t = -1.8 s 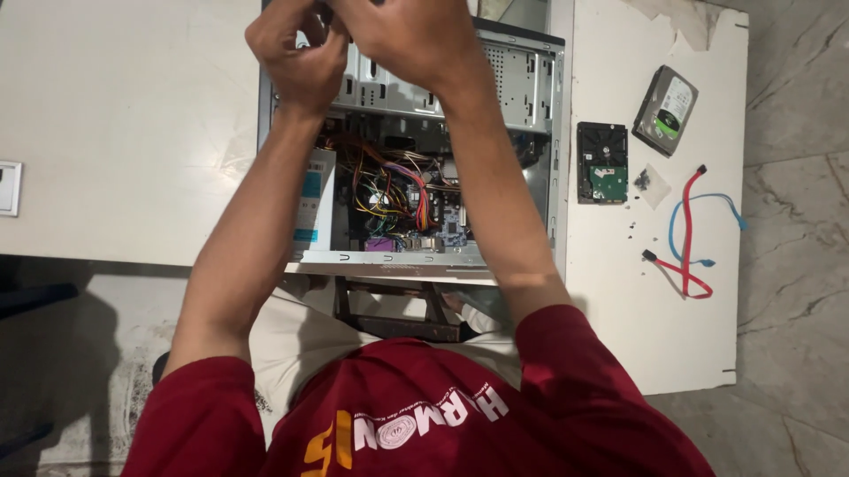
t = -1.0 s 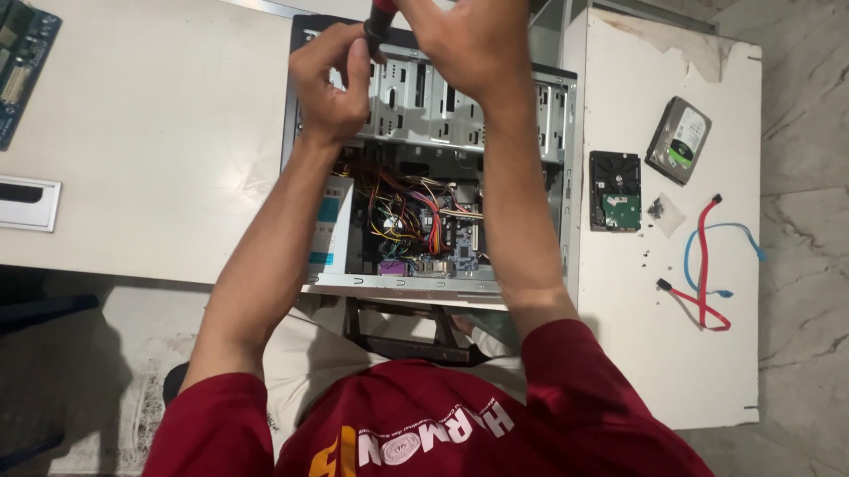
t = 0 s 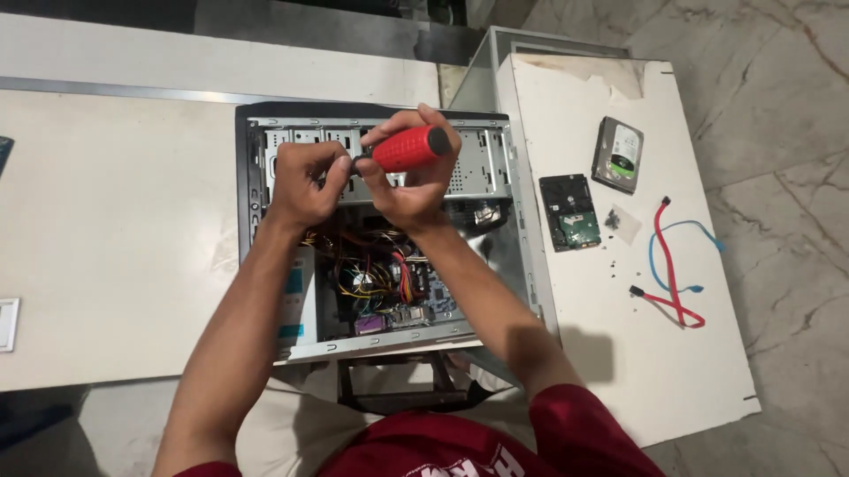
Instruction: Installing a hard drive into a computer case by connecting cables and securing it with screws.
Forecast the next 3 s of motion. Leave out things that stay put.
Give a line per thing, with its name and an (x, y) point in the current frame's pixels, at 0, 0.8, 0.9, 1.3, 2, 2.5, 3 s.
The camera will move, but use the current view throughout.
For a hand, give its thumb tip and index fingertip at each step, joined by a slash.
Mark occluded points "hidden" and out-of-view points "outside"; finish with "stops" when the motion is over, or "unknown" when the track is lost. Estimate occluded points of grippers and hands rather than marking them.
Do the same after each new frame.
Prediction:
red and black screwdriver: (379, 158) (371, 161) (369, 158) (370, 155) (486, 158) (623, 331) (616, 339)
left hand: (350, 154)/(349, 184) (349, 159)/(355, 177) (345, 157)/(354, 171) (305, 200)/(303, 182) (299, 199)/(312, 192) stops
right hand: (359, 162)/(429, 107) (378, 155)/(423, 117) (387, 144)/(432, 107) (403, 136)/(436, 80) (514, 138)/(565, 117) (652, 352)/(648, 355) (608, 357)/(632, 352)

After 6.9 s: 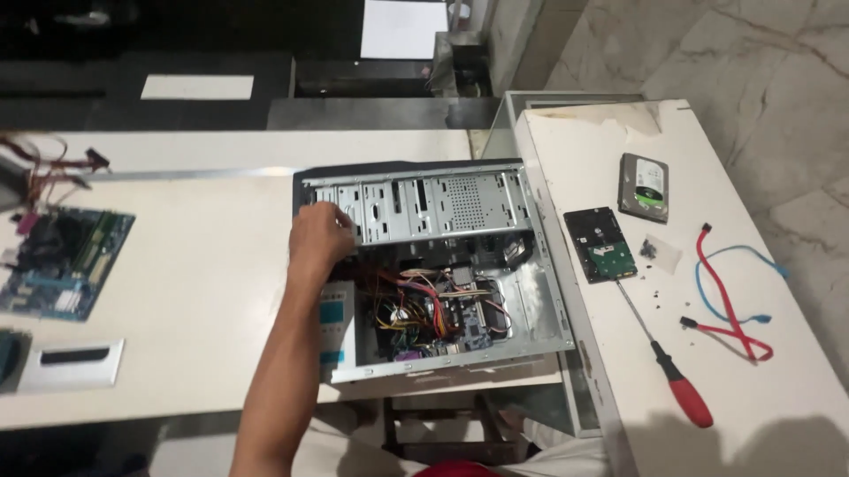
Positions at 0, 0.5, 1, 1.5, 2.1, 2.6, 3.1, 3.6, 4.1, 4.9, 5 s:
red and black screwdriver: (662, 356) (662, 356) (662, 356) (662, 356) (662, 363) (767, 343) (502, 157) (438, 203) (390, 196) (432, 185) (422, 194)
left hand: (341, 235)/(350, 229) (338, 236)/(347, 232) (338, 239)/(347, 235) (335, 244)/(342, 232) (336, 247)/(344, 234) (338, 247)/(349, 232) (344, 233)/(349, 227) (395, 211)/(382, 169) (344, 186)/(354, 189) (332, 243)/(331, 226) (334, 250)/(334, 238)

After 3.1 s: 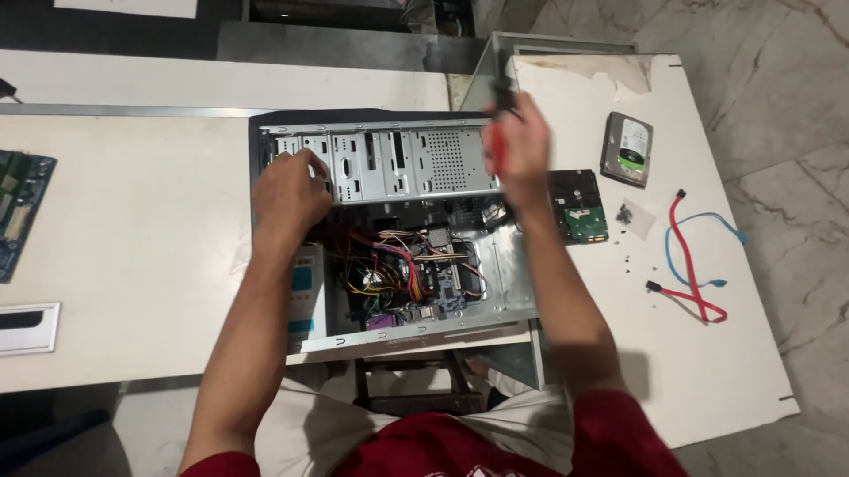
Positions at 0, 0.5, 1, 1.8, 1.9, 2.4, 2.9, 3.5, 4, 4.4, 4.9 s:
red and black screwdriver: (503, 103) (425, 154) (370, 144) (418, 134) (407, 145) (401, 146) (397, 146) (319, 122) (254, 136) (224, 90) (216, 88)
left hand: (317, 185)/(322, 178) (377, 163)/(363, 111) (318, 131)/(329, 135) (304, 197)/(302, 176) (306, 204)/(306, 191) (298, 199)/(305, 189) (299, 198)/(306, 188) (314, 195)/(307, 188) (294, 193)/(282, 175) (284, 169)/(281, 170) (288, 154)/(279, 167)
right hand: (503, 122)/(486, 112) (427, 163)/(422, 165) (414, 165)/(418, 138) (463, 117)/(482, 93) (446, 122)/(471, 90) (439, 126)/(463, 95) (433, 128)/(459, 90) (313, 117)/(322, 69) (211, 151)/(187, 79) (214, 124)/(136, 93) (207, 87)/(130, 84)

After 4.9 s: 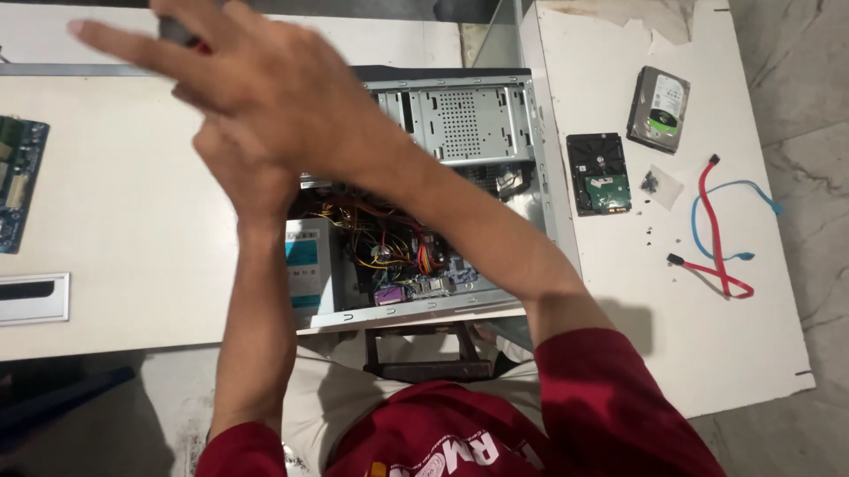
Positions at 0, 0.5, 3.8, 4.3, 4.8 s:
red and black screwdriver: (196, 44) (246, 69) (264, 87) (277, 81) (266, 91)
left hand: (285, 121)/(275, 135) (266, 98)/(289, 83) (262, 99)/(289, 120) (288, 106)/(293, 89) (278, 109)/(310, 119)
right hand: (185, 42)/(88, 40) (225, 68)/(169, 4) unknown

